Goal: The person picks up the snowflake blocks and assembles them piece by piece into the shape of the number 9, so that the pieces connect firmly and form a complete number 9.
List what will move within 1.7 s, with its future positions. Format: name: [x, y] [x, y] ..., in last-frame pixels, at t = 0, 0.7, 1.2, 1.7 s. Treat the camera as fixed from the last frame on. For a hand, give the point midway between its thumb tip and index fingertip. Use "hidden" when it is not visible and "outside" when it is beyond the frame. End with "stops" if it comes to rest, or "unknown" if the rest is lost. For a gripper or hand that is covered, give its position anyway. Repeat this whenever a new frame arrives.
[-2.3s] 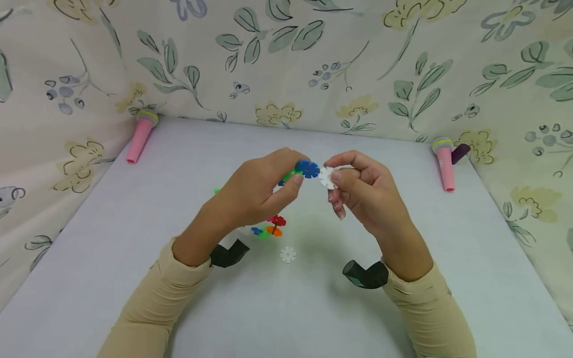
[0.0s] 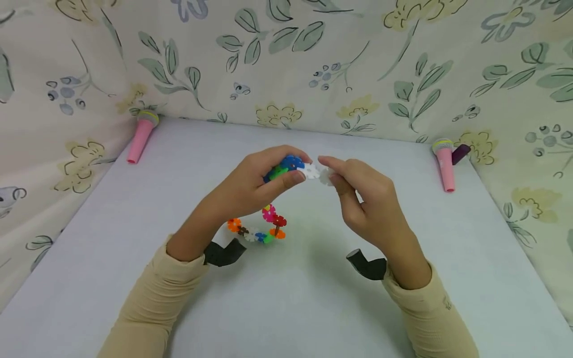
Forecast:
multicolored snowflake block chain: [269, 211] [272, 212] [277, 205] [289, 203]
white snowflake block: [311, 171] [314, 174] [322, 176] [342, 234]
white snowflake block: [326, 176] [327, 181] [331, 182] [344, 245]
left hand: [305, 172] [311, 175] [304, 160] [283, 240]
right hand: [326, 170] [326, 177] [334, 175] [349, 219]

